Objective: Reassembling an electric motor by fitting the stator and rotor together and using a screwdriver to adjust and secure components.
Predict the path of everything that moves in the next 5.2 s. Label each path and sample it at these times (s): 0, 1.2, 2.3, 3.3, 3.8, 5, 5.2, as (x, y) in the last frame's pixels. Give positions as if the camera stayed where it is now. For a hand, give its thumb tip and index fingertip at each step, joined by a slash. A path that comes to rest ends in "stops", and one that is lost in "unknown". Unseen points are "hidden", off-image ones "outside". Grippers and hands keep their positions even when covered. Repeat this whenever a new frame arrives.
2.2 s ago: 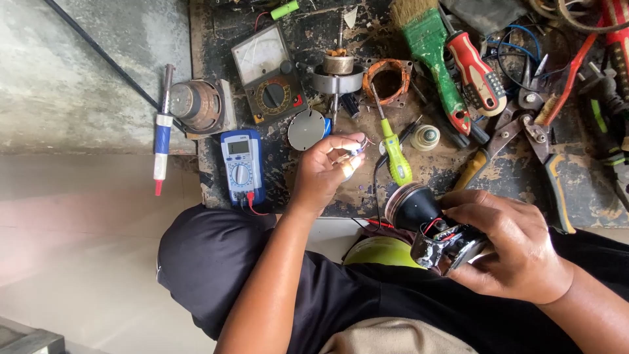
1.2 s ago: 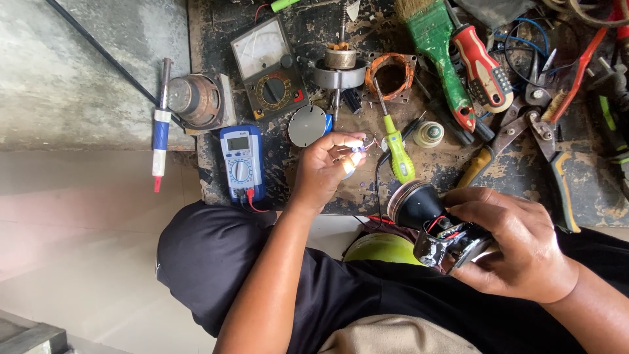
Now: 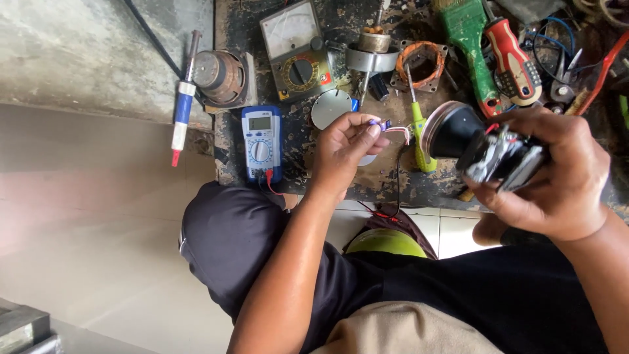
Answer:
black headlamp housing: (482, 146) (472, 119) (453, 131) (422, 141) (412, 152) (461, 171) (467, 168)
small circuit board with wires: (383, 127) (373, 129) (375, 122) (369, 123) (370, 127) (373, 129) (376, 133)
left hand: (377, 129)/(377, 123) (363, 128)/(366, 128) (364, 123)/(368, 119) (368, 124)/(365, 116) (365, 128)/(366, 121) (366, 128)/(366, 121) (370, 130)/(370, 127)
right hand: (483, 185)/(523, 120) (473, 144)/(498, 113) (454, 161)/(487, 114) (435, 169)/(452, 132) (427, 173)/(420, 140) (478, 199)/(499, 152) (480, 191)/(505, 141)

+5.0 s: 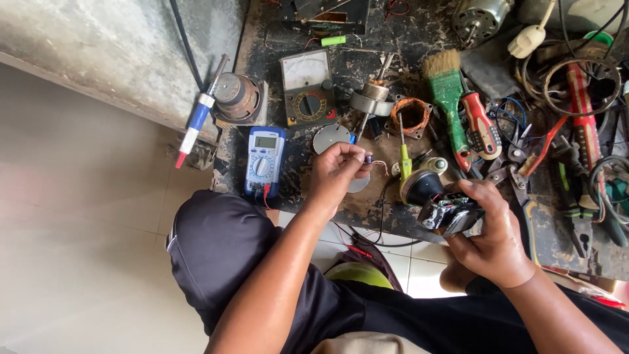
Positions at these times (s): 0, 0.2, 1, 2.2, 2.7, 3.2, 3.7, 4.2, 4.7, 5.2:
black headlamp housing: (440, 203) (445, 200) (265, 41) (243, 32) stops
small circuit board with wires: (369, 159) (370, 163) (368, 171) (374, 160) (368, 166) (352, 169) (331, 156) (340, 143) (352, 145) (348, 148)
red and white screwdriver: (481, 124) (481, 124) (481, 124) (481, 124) (481, 124) (481, 124) (484, 115) (603, 112) (514, 174) (456, 175)
left hand: (363, 157)/(364, 152) (366, 160)/(366, 157) (370, 174)/(379, 165) (374, 159)/(376, 156) (364, 166)/(364, 158) (352, 178)/(351, 164) (322, 168)/(322, 136) (337, 154)/(345, 134) (348, 156)/(357, 132) (345, 160)/(348, 133)
right hand: (452, 230)/(471, 190) (454, 223)/(476, 181) (270, 62)/(273, 10) (403, 104)/(402, 102) (419, 185)/(431, 168) (431, 181)/(437, 162) (472, 154)/(504, 128) outside (547, 179)/(562, 171) (455, 200)/(472, 189)

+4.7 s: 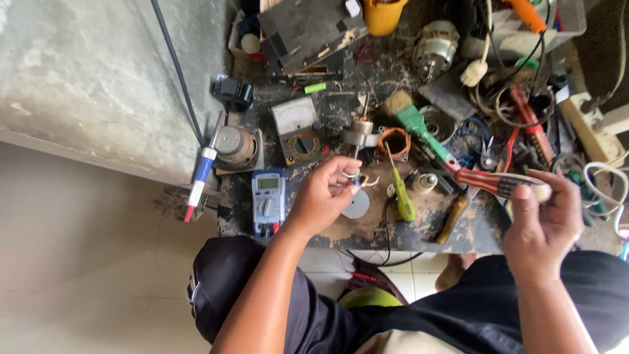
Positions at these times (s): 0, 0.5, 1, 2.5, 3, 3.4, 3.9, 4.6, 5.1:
small circuit board with wires: (358, 180) (361, 184) (371, 194) (380, 204) (377, 204) (379, 207) (377, 206) (373, 197) (338, 187)
red and white screwdriver: (496, 184) (446, 191) hidden (431, 192) stops
left hand: (355, 190)/(360, 167) (359, 194)/(360, 171) (370, 206)/(369, 170) (375, 206)/(381, 191) (371, 206)/(381, 198) (372, 207)/(375, 202) (377, 212)/(379, 203) (368, 202)/(366, 195) (330, 187)/(334, 179)
right hand: (524, 185)/(533, 177) (451, 213)/(463, 202) (377, 204)/(387, 176) (387, 214)/(384, 214) (382, 216)/(384, 214) (379, 218)/(382, 216) (385, 216)/(386, 215) (411, 220)/(418, 205) (398, 217)/(416, 206)

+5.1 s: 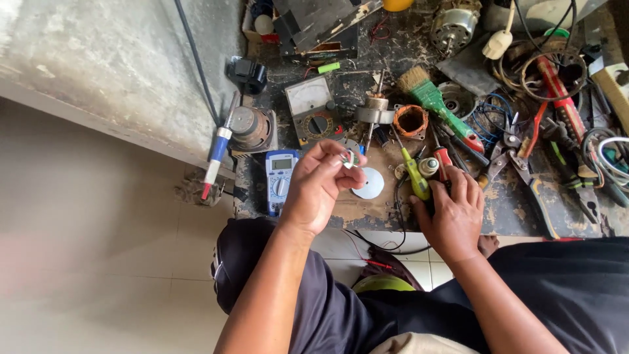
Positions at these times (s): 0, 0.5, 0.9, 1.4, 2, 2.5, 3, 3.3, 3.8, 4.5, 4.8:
small circuit board with wires: (349, 159) (334, 151) (329, 148) (332, 151) (342, 154) (342, 152) (346, 156) (344, 158) (349, 157) (361, 157) (362, 155)
yellow-green screwdriver: (415, 175) (436, 184) (428, 183) (407, 192) (423, 199) (413, 193) stops
roll of masking tape: (554, 76) (554, 76) (554, 76) (554, 76) (554, 76) (554, 76) (554, 76) (554, 76) (554, 76) (554, 76) (542, 85)
yellow-handled tin snips: (511, 162) (511, 162) (511, 162) (511, 162) (511, 162) (511, 162) (511, 162) (507, 164) (498, 188) (496, 176) (496, 176)
left hand: (340, 159)/(344, 153) (326, 151)/(327, 146) (321, 149)/(324, 146) (322, 151)/(325, 149) (331, 154)/(331, 151) (332, 154)/(331, 148) (338, 158)/(336, 151) (336, 158)/(335, 151) (340, 155)/(338, 150) (350, 154)/(348, 152) (354, 155)/(353, 153)
right hand: (413, 198)/(431, 186) (440, 202)/(454, 190) (432, 203)/(447, 189) (416, 212)/(423, 194) (429, 220)/(440, 205) (413, 215)/(430, 202) (446, 200)/(477, 178) (462, 208)/(475, 187) (490, 156)/(495, 142) (480, 128)/(485, 118) (479, 136)/(485, 122)

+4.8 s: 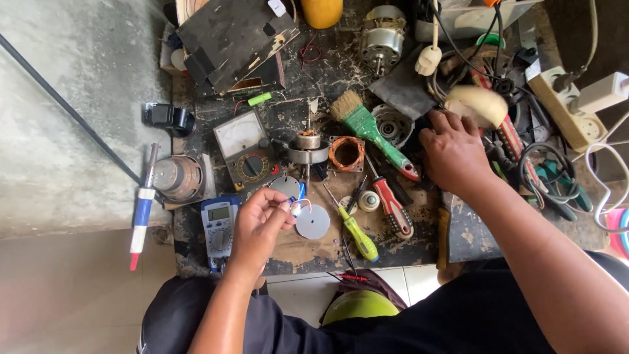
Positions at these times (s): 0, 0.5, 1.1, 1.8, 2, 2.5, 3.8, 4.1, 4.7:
small circuit board with wires: (296, 205) (296, 204) (297, 209) (299, 216) (298, 217) (306, 220) hidden hidden hidden
roll of masking tape: (477, 104) (466, 115) (470, 105) stops
coil of blue wire: hidden hidden (427, 107) (402, 120) (401, 120) (406, 114) (407, 128) stops
left hand: (286, 207)/(287, 202) (288, 208)/(288, 204) (286, 209)/(286, 205) (300, 223)/(299, 216) (300, 222)/(299, 218) (307, 226)/(307, 219) (311, 227)/(316, 218) (308, 214)/(316, 211) (307, 215)/(314, 217)
right hand: (424, 157)/(428, 142) (422, 144)/(430, 136) (433, 122)/(441, 113) (414, 155)/(417, 139) (416, 151)/(416, 137) (420, 151)/(416, 134) (356, 182)/(345, 172) (216, 274)/(198, 256) (135, 252)/(134, 241)

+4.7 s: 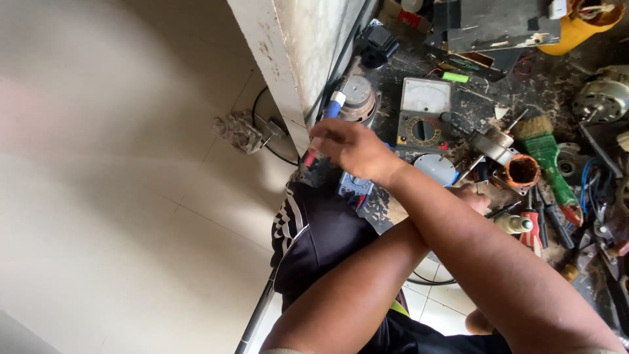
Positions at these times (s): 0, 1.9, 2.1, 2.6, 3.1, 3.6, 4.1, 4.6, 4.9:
blue and white soldering iron: (333, 108) outside outside outside outside outside outside outside outside
left hand: (434, 205)/(435, 210) (462, 215)/(468, 211) (459, 214)/(469, 210) (464, 220)/(473, 211) (461, 220)/(471, 212) (459, 216)/(469, 210) (458, 213)/(472, 207) (461, 210)/(472, 208) (460, 209)/(475, 203)
right hand: (313, 144)/(308, 134) outside outside outside outside outside outside outside outside

